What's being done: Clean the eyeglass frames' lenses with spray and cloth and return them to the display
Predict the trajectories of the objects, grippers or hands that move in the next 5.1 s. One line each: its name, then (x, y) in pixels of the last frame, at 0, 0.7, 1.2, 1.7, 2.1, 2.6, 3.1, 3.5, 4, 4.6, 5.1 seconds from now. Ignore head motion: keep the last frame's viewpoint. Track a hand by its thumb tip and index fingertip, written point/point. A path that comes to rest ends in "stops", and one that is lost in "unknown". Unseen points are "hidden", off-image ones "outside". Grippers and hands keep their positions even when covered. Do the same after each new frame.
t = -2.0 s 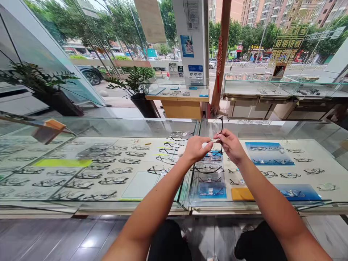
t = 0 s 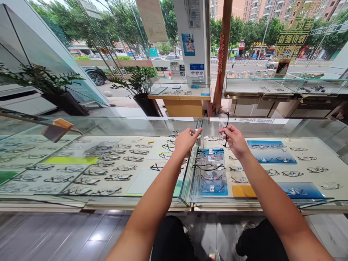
beige cleaning cloth: hidden (197, 141) (211, 146) (212, 147) (213, 150) (215, 149) (217, 148) (215, 146) stops
left hand: (202, 130)/(193, 136) (198, 127)/(194, 119) (211, 133)/(208, 129) (213, 131)/(212, 130) (220, 139)/(214, 135) (224, 142)/(219, 140) (224, 144)/(223, 142) (218, 137)/(222, 135) (222, 141)/(219, 139) (221, 140)/(220, 137) (218, 134)/(212, 144)
right hand: (222, 128)/(226, 132) (226, 126)/(228, 130) (230, 127)/(229, 129) (225, 128)/(225, 132) (224, 130)/(222, 132) (222, 131)/(221, 132) (224, 130)/(223, 132) (221, 131)/(219, 132) (221, 132)/(219, 132) stops

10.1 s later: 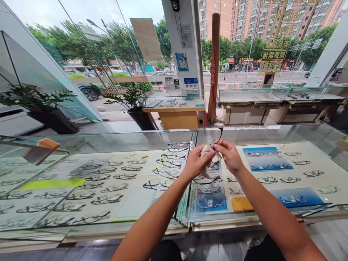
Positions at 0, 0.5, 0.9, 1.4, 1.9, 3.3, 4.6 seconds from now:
black-rimmed eyeglasses: (215, 143) (215, 142) (215, 143) (216, 143) (225, 139) (215, 147) (208, 154)
beige cleaning cloth: (209, 158) (209, 157) (207, 158) (209, 161) (187, 150) (197, 152) (201, 153)
left hand: (217, 151)/(210, 155) (218, 154)/(216, 154) (216, 150)/(209, 155) (208, 146)/(207, 156) (179, 132)/(179, 146) (197, 137)/(201, 142) (207, 143)/(201, 147)
right hand: (213, 145)/(215, 149) (216, 141)/(218, 148) (213, 146)/(212, 149) (216, 144)/(214, 145) (225, 137)/(225, 140) (214, 145)/(214, 151) (204, 156)/(204, 160)

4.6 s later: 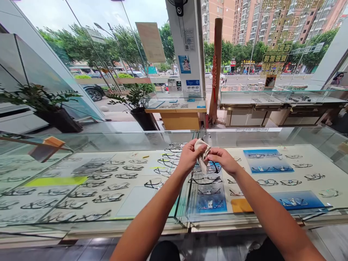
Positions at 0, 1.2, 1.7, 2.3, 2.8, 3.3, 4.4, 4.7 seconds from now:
black-rimmed eyeglasses: (209, 155) (212, 151) (209, 153) (218, 144) (219, 143) (223, 124) (227, 127) (212, 105)
beige cleaning cloth: (202, 154) (203, 153) (198, 152) (175, 148) hidden hidden hidden hidden
left hand: (207, 144)/(202, 148) (209, 147)/(207, 144) (199, 138)/(198, 148) (174, 142)/(173, 137) (178, 136)/(176, 130) (193, 106)/(195, 96) (216, 133)/(212, 110) (205, 117)/(190, 93)
right hand: (205, 157)/(205, 160) (210, 151)/(211, 156) (207, 154)/(206, 159) (218, 143)/(219, 146) (219, 142)/(220, 146) (221, 124)/(225, 132) (235, 117)/(230, 125) (228, 122)/(236, 97)

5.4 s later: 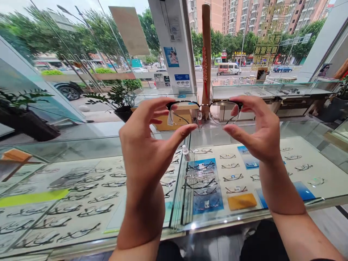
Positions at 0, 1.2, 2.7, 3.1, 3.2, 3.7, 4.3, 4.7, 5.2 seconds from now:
black-rimmed eyeglasses: (204, 111) (269, 121) (293, 172) (271, 168) (265, 161) (259, 148) (282, 152) (323, 158) (344, 160)
beige cleaning cloth: hidden (162, 175) (162, 175) (162, 175) (162, 175) (162, 175) (162, 175) (164, 164) (157, 156)
left hand: (197, 123)/(178, 100) (290, 242)/outside (276, 235)/(273, 226) (259, 217)/(255, 189) (261, 215)/(261, 189) (259, 201)/(264, 186) (262, 218)/(258, 199) (171, 154)/(165, 164) (157, 150)/(153, 155)
right hand: (222, 124)/(227, 99) (302, 147)/(298, 99) (302, 201)/(325, 170) (285, 187)/(305, 159) (279, 180)/(292, 152) (273, 163)/(283, 143) (293, 167)/(309, 145) (330, 175)/outside outside

